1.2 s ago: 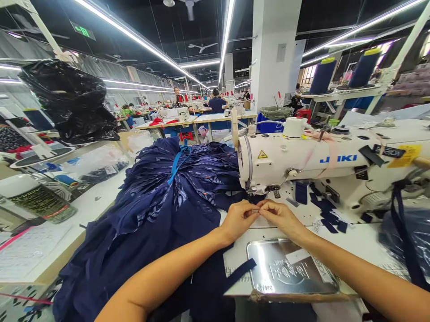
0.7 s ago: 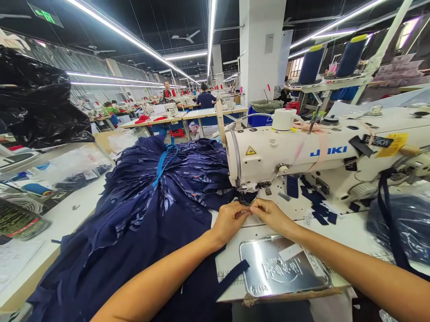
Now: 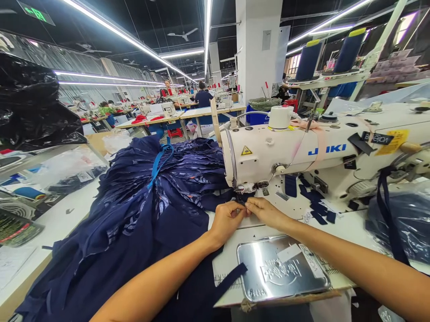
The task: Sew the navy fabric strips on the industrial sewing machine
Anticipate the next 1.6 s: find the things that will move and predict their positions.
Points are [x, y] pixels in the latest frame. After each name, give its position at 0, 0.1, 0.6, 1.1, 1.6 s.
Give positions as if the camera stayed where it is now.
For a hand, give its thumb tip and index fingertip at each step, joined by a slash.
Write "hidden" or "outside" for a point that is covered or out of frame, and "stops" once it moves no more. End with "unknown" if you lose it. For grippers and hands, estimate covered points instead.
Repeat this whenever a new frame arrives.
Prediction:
left hand: [242, 211]/[250, 213] [240, 210]/[247, 212] [237, 208]/[242, 211] stops
right hand: [245, 205]/[249, 214] [245, 202]/[249, 213] [243, 210]/[243, 211] stops

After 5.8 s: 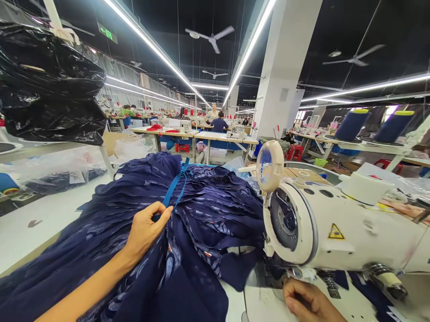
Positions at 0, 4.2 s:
left hand: [172, 209]/[163, 222] [166, 208]/[164, 211]
right hand: [283, 295]/[291, 310] [286, 302]/[295, 318]

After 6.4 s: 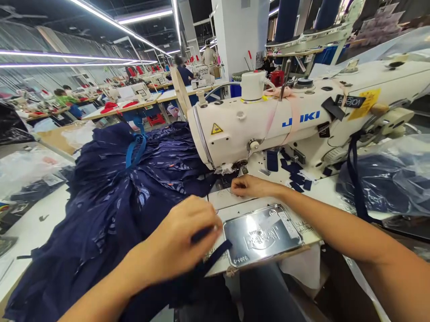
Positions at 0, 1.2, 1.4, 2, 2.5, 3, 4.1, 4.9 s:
right hand: [234, 193]/[236, 195] [231, 176]/[229, 180] [231, 177]/[226, 180] [230, 178]/[223, 176] [229, 178]/[223, 176] [229, 178]/[223, 176] [230, 178]/[224, 176] [228, 177]/[227, 181]

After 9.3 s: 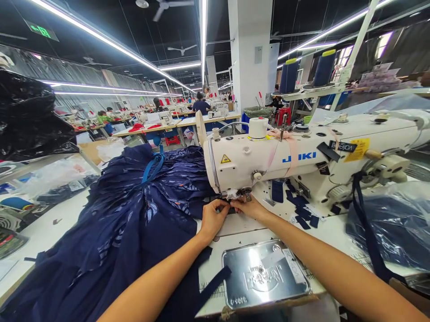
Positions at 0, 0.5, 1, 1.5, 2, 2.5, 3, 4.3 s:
right hand: [231, 203]/[234, 208] [233, 198]/[234, 205] [234, 202]/[232, 208] [233, 200]/[232, 207] [231, 200]/[228, 200] [231, 199]/[228, 200] [232, 198]/[228, 200] [233, 199]/[233, 204]

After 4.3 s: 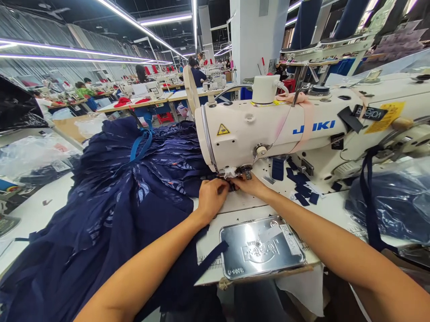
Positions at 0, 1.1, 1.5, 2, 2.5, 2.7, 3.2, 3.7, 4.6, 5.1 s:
small navy fabric strip: [230, 185] [236, 204] [228, 201] [226, 187] stops
left hand: [227, 187]/[230, 189] [245, 215]/[247, 204] [229, 204]/[234, 201] [218, 188]/[223, 190] [223, 179]/[224, 181] stops
right hand: [229, 179]/[229, 183] [236, 209]/[238, 213] [227, 201]/[231, 206] [235, 182]/[230, 183] [231, 183]/[227, 183] [231, 183]/[228, 183] [231, 183]/[229, 185] [227, 179]/[231, 187] [231, 182]/[230, 184] [232, 181]/[230, 181]

